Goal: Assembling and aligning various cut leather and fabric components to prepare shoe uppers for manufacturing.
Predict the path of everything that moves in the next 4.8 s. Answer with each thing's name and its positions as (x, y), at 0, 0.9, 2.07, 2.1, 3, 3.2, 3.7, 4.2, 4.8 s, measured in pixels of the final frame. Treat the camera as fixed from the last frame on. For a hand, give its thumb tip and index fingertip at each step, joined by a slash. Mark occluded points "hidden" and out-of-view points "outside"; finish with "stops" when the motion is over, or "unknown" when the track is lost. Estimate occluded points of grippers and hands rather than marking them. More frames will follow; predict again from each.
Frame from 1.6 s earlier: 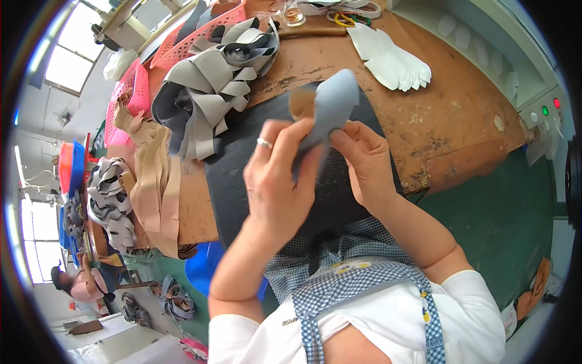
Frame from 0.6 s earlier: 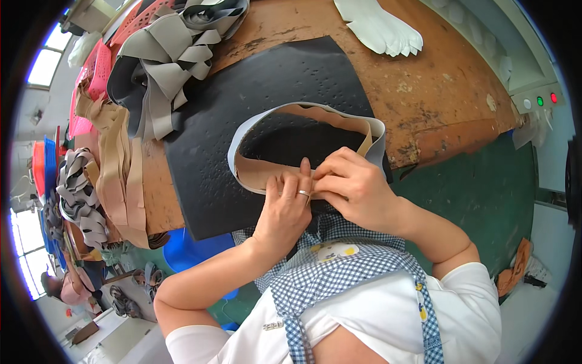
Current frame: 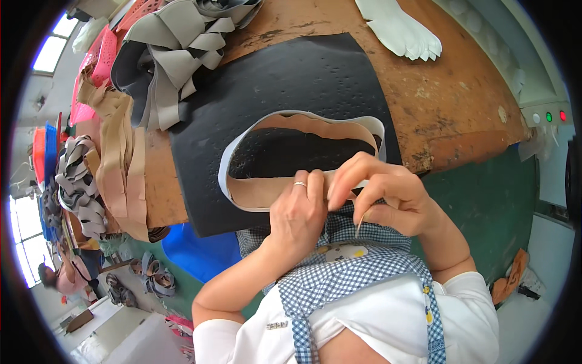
blue-grey shoe upper loop with tan lining: (300, 123) (288, 154) (300, 171) (300, 172) (301, 167) (301, 161) (303, 157) (317, 168) (320, 171)
left hand: (331, 200)/(319, 181) (310, 225)/(302, 194) (301, 222)/(312, 191) (301, 222)/(313, 191) (310, 218)/(321, 182) (318, 220)/(323, 179) (321, 220)/(325, 178) (336, 225)/(335, 179) (345, 222)/(332, 178)
right hand: (364, 224)/(360, 216) (321, 201)/(318, 183) (326, 178)/(329, 176) (326, 177)/(330, 175) (333, 175)/(337, 169) (347, 173)/(352, 170) (353, 171)/(360, 171) (385, 165)/(390, 166) (382, 160)/(386, 161)

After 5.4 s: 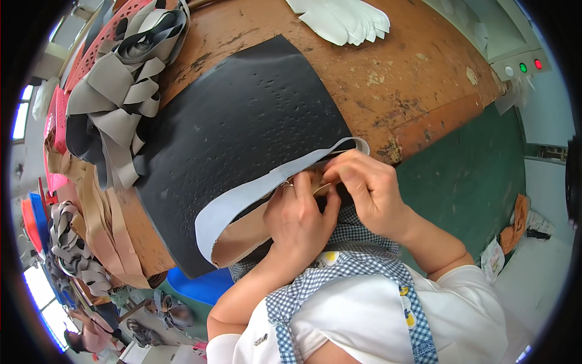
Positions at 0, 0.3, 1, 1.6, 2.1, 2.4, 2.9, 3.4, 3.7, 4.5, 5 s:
blue-grey shoe upper loop with tan lining: (270, 182) (275, 176) (280, 190) (289, 188) (282, 186) (263, 187) (252, 204) (252, 205) (254, 208) (266, 200) (265, 197)
left hand: (324, 193)/(314, 179) (291, 211)/(284, 196) (318, 227)/(313, 182) (330, 230)/(317, 180) (334, 224)/(339, 173) (248, 277)/(234, 239) (234, 277)/(222, 246) (253, 270)/(235, 239) (326, 235)/(307, 195) (332, 224)/(316, 184) (336, 222)/(318, 178)
right hand: (338, 174)/(333, 177) (332, 190)/(329, 172) (334, 171)/(336, 168) (357, 166)/(363, 163) (358, 160)/(361, 158) (350, 161)/(354, 161) (328, 173)/(330, 172) (327, 171)/(329, 171) (326, 170)/(327, 168) (339, 172)/(340, 166) (336, 173)/(340, 166)

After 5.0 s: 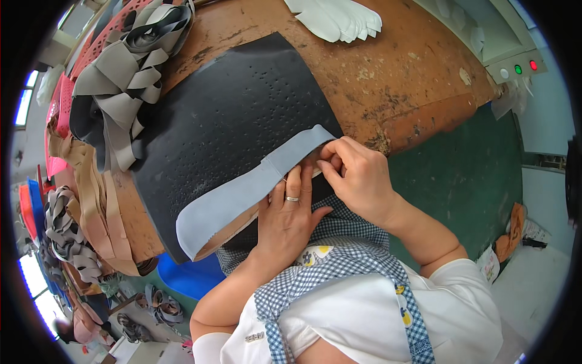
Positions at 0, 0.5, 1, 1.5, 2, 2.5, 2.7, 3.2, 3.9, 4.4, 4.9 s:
blue-grey shoe upper loop with tan lining: (255, 184) (249, 180) (251, 167) (255, 179) (252, 182) (251, 168) (262, 115) (246, 115) (258, 119) (260, 136) (256, 142)
left hand: (324, 213)/(307, 167) (322, 205)/(305, 163) (291, 177)/(287, 172) (297, 186)/(301, 171) (296, 197)/(313, 166) (294, 193)/(315, 159) (295, 191)/(312, 160) (181, 159)/(148, 146) (256, 196)/(253, 171) (224, 205)/(215, 214) (196, 190)/(201, 203)
right hand: (325, 162)/(329, 156) (323, 162)/(324, 159) (323, 173)/(322, 155) (326, 161)/(326, 156) (329, 159)/(329, 155) (351, 164)/(343, 154) (383, 94)/(384, 90) (230, 96)/(242, 62) (286, 153)/(281, 136) (247, 197)/(239, 183) (236, 211)/(222, 200)

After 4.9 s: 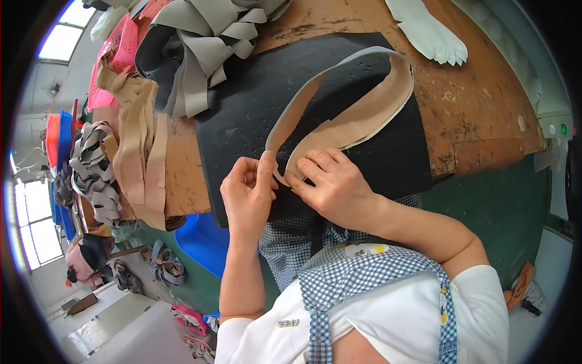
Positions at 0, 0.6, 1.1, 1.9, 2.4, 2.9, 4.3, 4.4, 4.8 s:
blue-grey shoe upper loop with tan lining: (346, 127) (308, 116) (319, 139) (319, 107) (321, 113) (317, 131) (298, 164) (293, 165) (293, 171)
left hand: (270, 157)/(269, 172) (243, 181)/(239, 189) (294, 183)/(293, 163) (286, 167)/(283, 176) (280, 177)/(275, 181) (270, 193)/(265, 191) (261, 203)/(256, 198) stops
right hand: (304, 189)/(296, 174) (325, 137)/(323, 127) (340, 124)/(340, 114) (313, 209)/(305, 158) (297, 215)/(292, 168) (294, 216)/(291, 172) (295, 224)/(282, 183) (296, 224)/(282, 183) (298, 233)/(274, 193)

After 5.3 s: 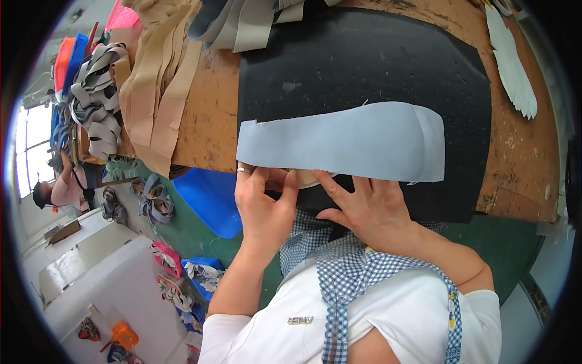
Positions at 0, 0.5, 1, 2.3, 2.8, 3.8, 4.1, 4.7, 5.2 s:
blue-grey shoe upper loop with tan lining: (344, 144) (344, 138) (354, 135) (354, 117) (348, 135) (365, 23) (401, 50) (412, 61) (445, 81)
left hand: (290, 176)/(285, 169) (294, 180)/(279, 165) (290, 188)/(278, 175) (284, 184)/(283, 172) (267, 187)/(267, 176) (311, 194)/(316, 189) (347, 201)/(356, 206) (348, 201)/(360, 200) (387, 237)/(415, 221)
right hand: (327, 220)/(319, 171) (316, 228)/(304, 175) (315, 214)/(315, 172) (335, 196)/(327, 166) (312, 201)/(294, 171) (346, 194)/(336, 174) (376, 211)/(379, 198) (389, 212)/(392, 206) (414, 205)/(425, 190)

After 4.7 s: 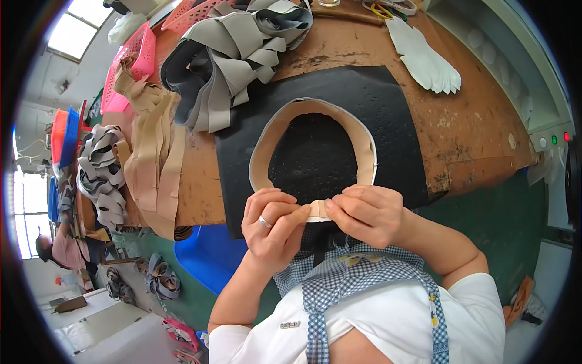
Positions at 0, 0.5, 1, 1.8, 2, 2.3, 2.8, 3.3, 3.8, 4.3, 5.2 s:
blue-grey shoe upper loop with tan lining: (314, 106) (349, 107) (369, 145) (316, 139) (305, 149) (317, 170) (326, 182) (333, 187) (329, 189) (315, 179) (315, 177)
left hand: (305, 216)/(307, 208) (345, 234)/(357, 212) (356, 140)/(350, 129) (271, 139)/(270, 132) (279, 146)/(278, 139) (292, 160)/(290, 149) (299, 161)/(306, 152) (301, 185)/(309, 178) (305, 181)/(304, 166) (305, 170)/(301, 160) (289, 175)/(293, 171)
right hand: (337, 214)/(332, 206) (363, 206)/(365, 191) (379, 158)/(383, 152) (353, 142)/(355, 156) (329, 161)/(335, 142) (320, 151)/(324, 154) (317, 159)/(322, 159) (322, 157)/(320, 159) (320, 159)/(319, 160) (318, 170)/(321, 167) (320, 161)/(329, 163)

